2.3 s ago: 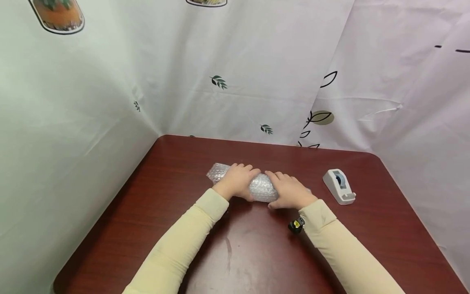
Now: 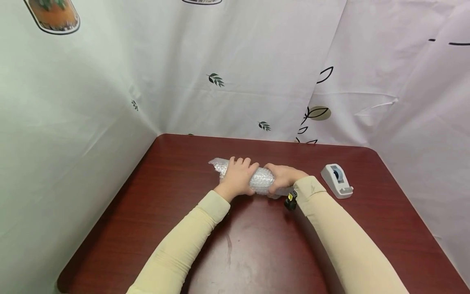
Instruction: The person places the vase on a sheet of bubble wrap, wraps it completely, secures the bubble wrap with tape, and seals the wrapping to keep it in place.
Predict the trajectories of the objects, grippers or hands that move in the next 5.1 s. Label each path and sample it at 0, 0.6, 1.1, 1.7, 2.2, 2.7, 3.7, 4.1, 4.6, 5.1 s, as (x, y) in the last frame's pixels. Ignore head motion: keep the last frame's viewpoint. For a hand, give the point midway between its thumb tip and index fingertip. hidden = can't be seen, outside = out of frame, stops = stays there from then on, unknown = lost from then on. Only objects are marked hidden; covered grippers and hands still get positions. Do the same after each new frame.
left hand: (253, 181) (254, 180) (254, 180) (253, 180) (256, 177) (260, 179) (266, 183) (265, 171) stops
right hand: (264, 183) (264, 183) (267, 183) (268, 184) (267, 182) (268, 178) (291, 170) (348, 170) (345, 188) (344, 190)

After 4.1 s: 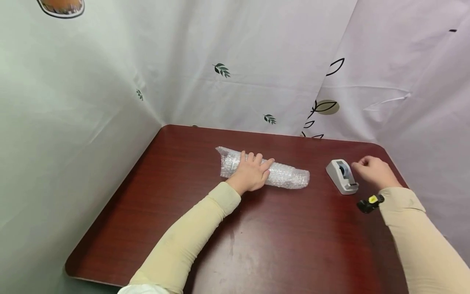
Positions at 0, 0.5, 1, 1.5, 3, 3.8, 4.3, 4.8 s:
right hand: (355, 166) (350, 185) (349, 186) (352, 182) (353, 193) stops

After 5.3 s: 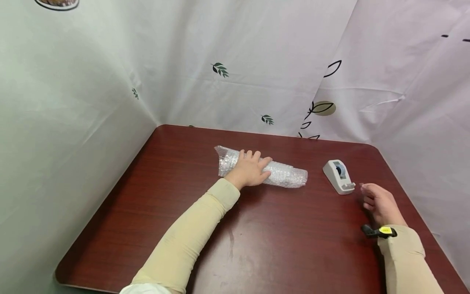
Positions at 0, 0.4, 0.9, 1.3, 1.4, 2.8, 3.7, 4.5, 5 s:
piece of clear tape: (359, 185) (345, 169) (296, 172) (278, 178) (280, 178) (272, 179) (272, 179) hidden hidden
right hand: (362, 188) (349, 172) (297, 174) (276, 180) (277, 180) (271, 182) (272, 185) (274, 189) (272, 183)

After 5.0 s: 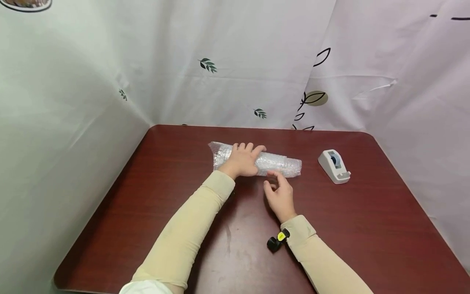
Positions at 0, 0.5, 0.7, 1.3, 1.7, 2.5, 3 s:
bubble-wrapped vase: (257, 163) (256, 160) (253, 159) (252, 166) (247, 169) (251, 166) hidden
left hand: (257, 158) (257, 159) (256, 158) (256, 152) (242, 154) (234, 164) unknown
right hand: (265, 178) (252, 181) (251, 180) (247, 182) (250, 178) (261, 170) unknown

